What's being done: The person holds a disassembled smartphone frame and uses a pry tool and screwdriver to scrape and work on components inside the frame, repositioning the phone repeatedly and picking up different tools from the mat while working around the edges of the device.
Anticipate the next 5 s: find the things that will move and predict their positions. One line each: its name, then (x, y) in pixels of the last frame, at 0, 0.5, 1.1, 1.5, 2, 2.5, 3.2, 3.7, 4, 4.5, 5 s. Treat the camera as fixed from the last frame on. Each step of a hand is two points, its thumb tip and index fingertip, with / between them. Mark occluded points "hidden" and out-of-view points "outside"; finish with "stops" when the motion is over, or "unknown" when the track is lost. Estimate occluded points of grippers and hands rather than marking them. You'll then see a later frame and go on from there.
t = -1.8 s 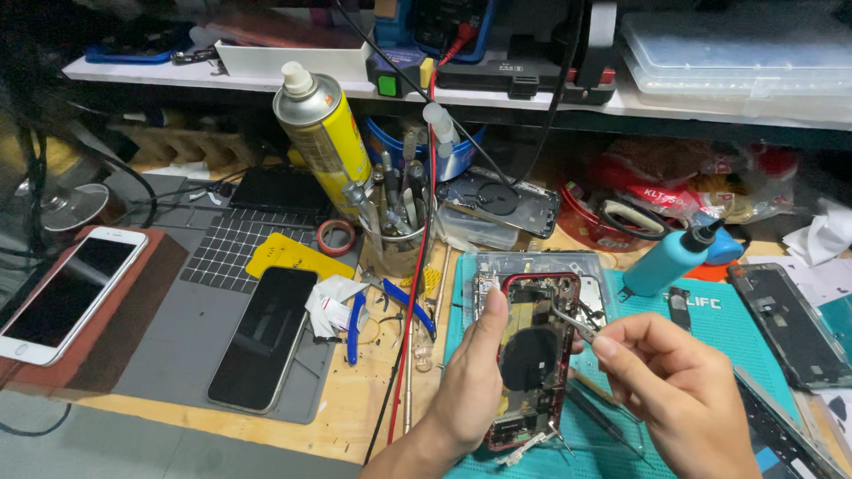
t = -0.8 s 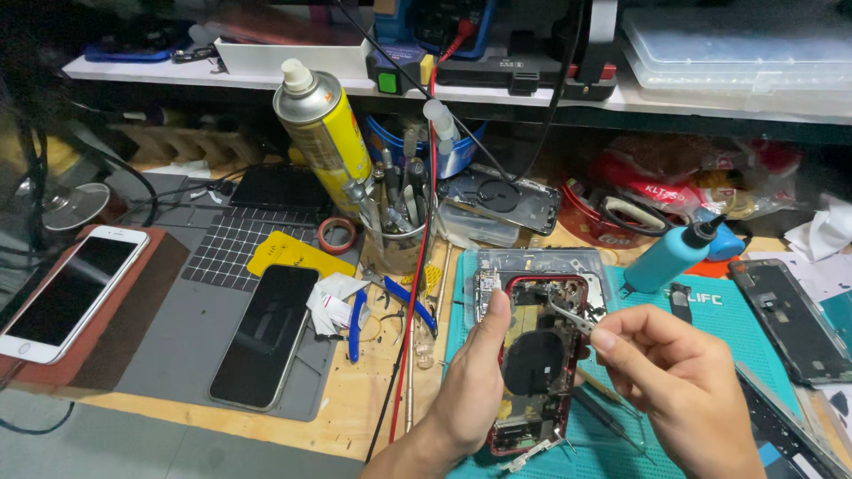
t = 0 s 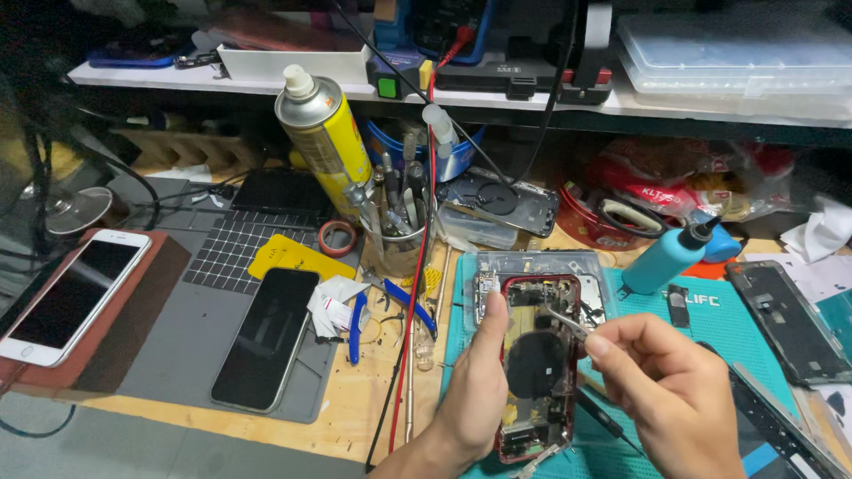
red smartphone frame: (538, 367) (538, 369) (541, 370) (537, 368) (542, 372) (545, 375) (544, 376) (542, 384) stops
left hand: (489, 298)/(556, 298) (491, 293)/(571, 321) (501, 297)/(571, 309) (501, 298)/(571, 323) (501, 296)/(573, 310) (503, 296)/(581, 329) (505, 300)/(580, 325) (506, 300)/(587, 335) stops
right hand: (598, 345)/(594, 347) (601, 342)/(597, 341) (593, 340)/(591, 336) (597, 341)/(598, 336) (599, 345)/(597, 336) (605, 347)/(608, 339) (614, 349)/(616, 345) stops

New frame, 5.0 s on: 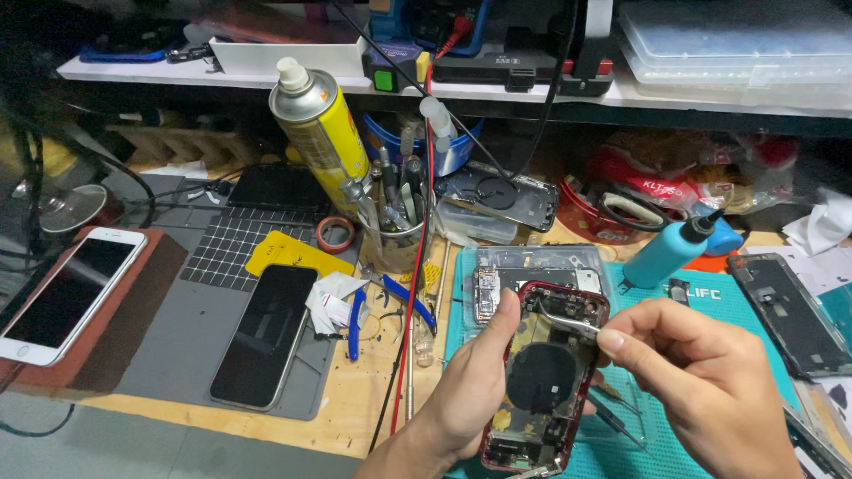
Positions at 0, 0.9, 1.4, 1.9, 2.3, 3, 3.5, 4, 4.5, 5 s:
red smartphone frame: (543, 378) (542, 377) (517, 356) (425, 325) (414, 335) (459, 330) (458, 328) (516, 347) (536, 285) (497, 323)
curved metal tweezers: (582, 327) (589, 330) (628, 324) (604, 354) (606, 311) (556, 272) (561, 266) (601, 252) (645, 257) (640, 301)
left hand: (502, 296)/(585, 330) (509, 297)/(581, 331) (481, 271)/(561, 305) (368, 248)/(451, 254) (357, 262)/(439, 261) (412, 255)/(486, 262) (409, 255)/(483, 261) (531, 265)/(570, 321) (481, 255)/(524, 224) (568, 383)/(548, 260)
right hand: (614, 344)/(616, 341) (624, 346)/(627, 340) (662, 335)/(662, 333) (629, 356)/(631, 364) (629, 314)/(633, 324) (572, 277)/(578, 288) (573, 268)/(580, 292) (608, 276)/(589, 287) (629, 278)/(610, 293) (648, 304)/(610, 292)

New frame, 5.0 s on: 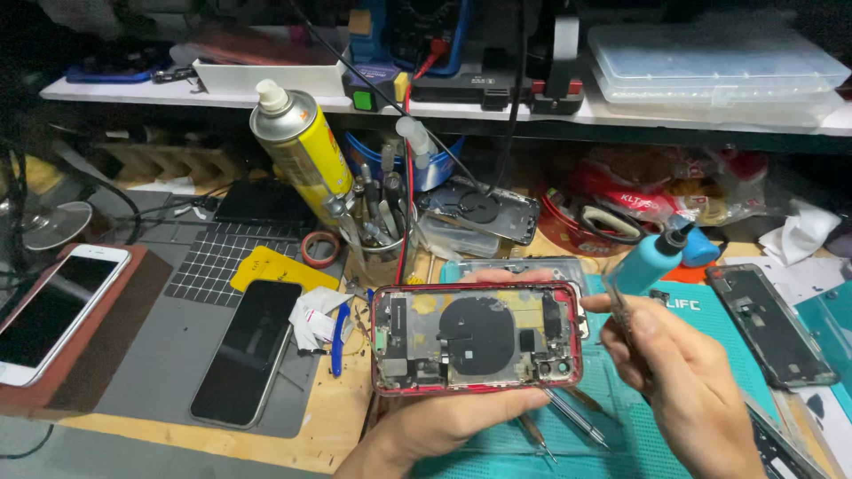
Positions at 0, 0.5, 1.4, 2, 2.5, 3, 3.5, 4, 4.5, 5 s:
red smartphone frame: (477, 337) (463, 340) (475, 340) (471, 334) (463, 331) (465, 336) (456, 343) (456, 357) (458, 360) (451, 354)
curved metal tweezers: (622, 313) (618, 350) (598, 372) (594, 380) (607, 365) (599, 368) (608, 375) (573, 383) (572, 385) (607, 366)
left hand: (546, 397)/(526, 274) (539, 387)/(517, 280) (540, 409)/(542, 290) (532, 415)/(521, 278) (522, 416)/(540, 348) (515, 421)/(516, 282) (536, 395)/(514, 269) (544, 394)/(514, 267) (546, 391)/(501, 273) (538, 392)/(492, 268)
right hand: (629, 315)/(592, 303) (633, 374)/(623, 339) (615, 392)/(615, 361) (612, 405)/(614, 371) (617, 386)/(626, 355) (615, 382)/(621, 355) (613, 396)/(620, 356) (590, 397)/(593, 364) (591, 393)/(594, 367) (614, 382)/(622, 348)

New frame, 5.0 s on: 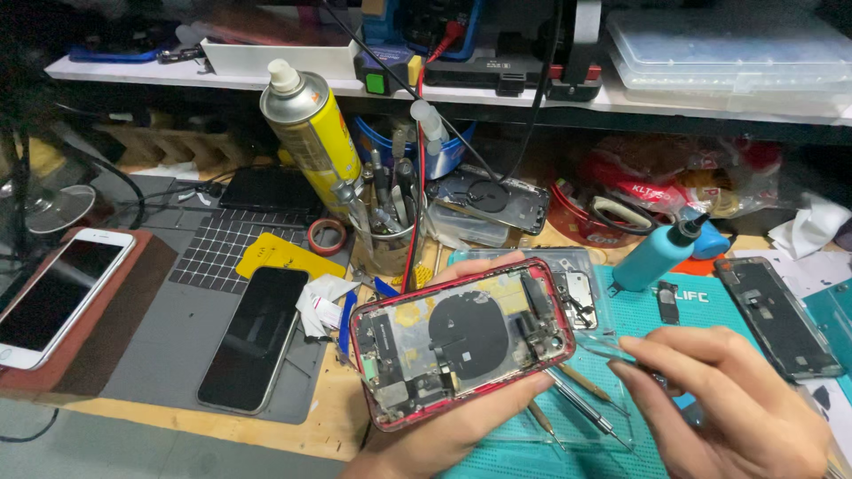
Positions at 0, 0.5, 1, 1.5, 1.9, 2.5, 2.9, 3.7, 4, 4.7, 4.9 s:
red smartphone frame: (462, 342) (460, 335) (466, 331) (469, 339) (458, 322) (464, 289) (486, 269) (527, 270) (551, 267) (522, 318) (533, 353)
curved metal tweezers: (619, 355) (610, 343) (600, 352) (597, 349) (614, 343) (601, 353) (607, 358) (622, 373) stops
brass-handled screwdriver: (542, 418) (542, 418) (542, 418) (542, 418) (542, 418) (542, 418) (523, 389) (645, 274) (671, 277) (695, 319) (689, 324)
left hand: (551, 380)/(504, 256) (534, 395)/(506, 266) (536, 404)/(519, 272) (537, 415)/(521, 278) (523, 391)/(503, 267) (476, 311)/(500, 271) (484, 323)/(496, 314) (503, 313)/(521, 294) (523, 286)/(534, 255) (432, 219)/(546, 244) (495, 231)/(604, 290)
right hand: (623, 372)/(632, 338) (617, 363)/(622, 327) (615, 373)/(618, 337) (625, 377)/(617, 340) (630, 357)/(644, 324) (583, 357)/(589, 336) (527, 389)/(529, 363) (636, 248)/(606, 252) (648, 247)/(633, 262) (721, 262)/(661, 283) (738, 264)/(677, 276)

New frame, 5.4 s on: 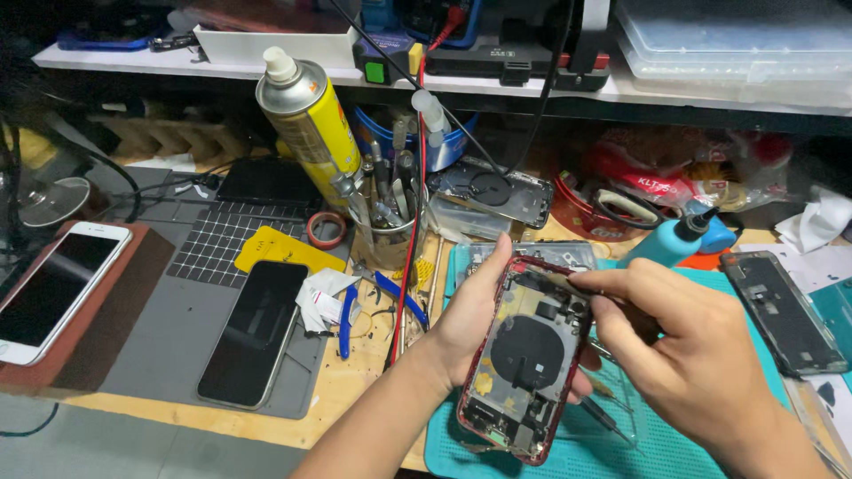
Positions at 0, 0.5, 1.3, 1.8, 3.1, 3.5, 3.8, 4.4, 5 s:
red smartphone frame: (527, 359) (526, 364) (526, 364) (535, 362) (534, 354) (532, 352) (532, 351) (530, 347) (526, 342)
brass-handled screwdriver: (599, 293) (573, 310) (566, 308) (569, 307) (577, 302) (583, 301) (582, 303) (581, 301) (577, 296)
left hand: (502, 232)/(597, 301) (510, 241)/(588, 314) (510, 241)/(585, 315) (509, 249)/(580, 272) (499, 244)/(566, 254) (498, 245)/(565, 256) (500, 246)/(570, 262) (496, 242)/(565, 260) (490, 245)/(559, 258)
right hand: (595, 309)/(586, 282) (564, 323)/(583, 308) (559, 321)/(574, 305) (556, 318)/(560, 303) (564, 320)/(568, 298) (561, 316)/(565, 300) (565, 312)/(565, 302) stops

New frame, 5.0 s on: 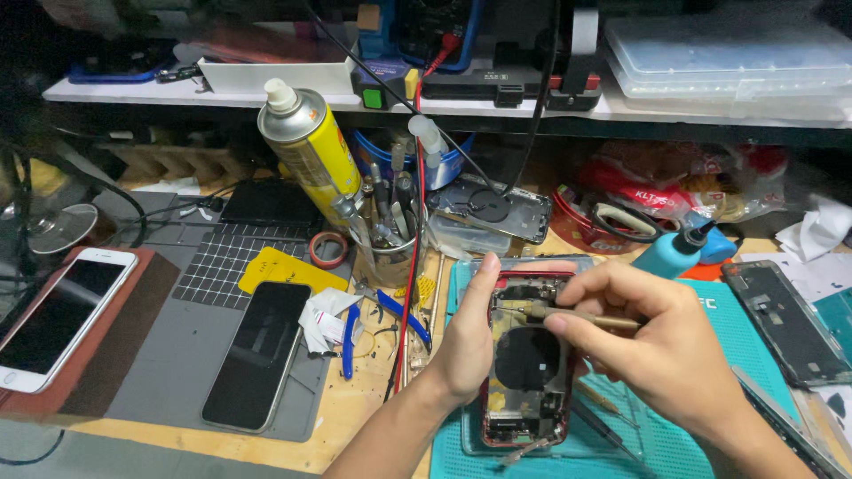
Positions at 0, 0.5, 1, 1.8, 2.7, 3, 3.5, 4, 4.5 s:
red smartphone frame: (530, 358) (524, 351) (526, 355) (455, 309) (427, 322) (514, 348) (542, 384) stops
brass-handled screwdriver: (575, 317) (606, 314) (584, 317) (672, 325) (559, 325) (677, 347) (596, 338) (582, 352) (576, 349)
left hand: (490, 261)/(560, 273) (478, 252)/(555, 266) (483, 252)/(561, 267) (393, 224)/(482, 249) (348, 234)/(452, 258) (453, 238)/(560, 285) (517, 262)/(589, 295) stops
right hand: (565, 323)/(568, 316) (593, 316)/(596, 303) (574, 324)/(565, 306) (657, 337)/(655, 308) (554, 337)/(550, 341) (660, 351)/(650, 326) (585, 349)/(608, 324) (578, 365)/(587, 337) (569, 369)/(575, 339)

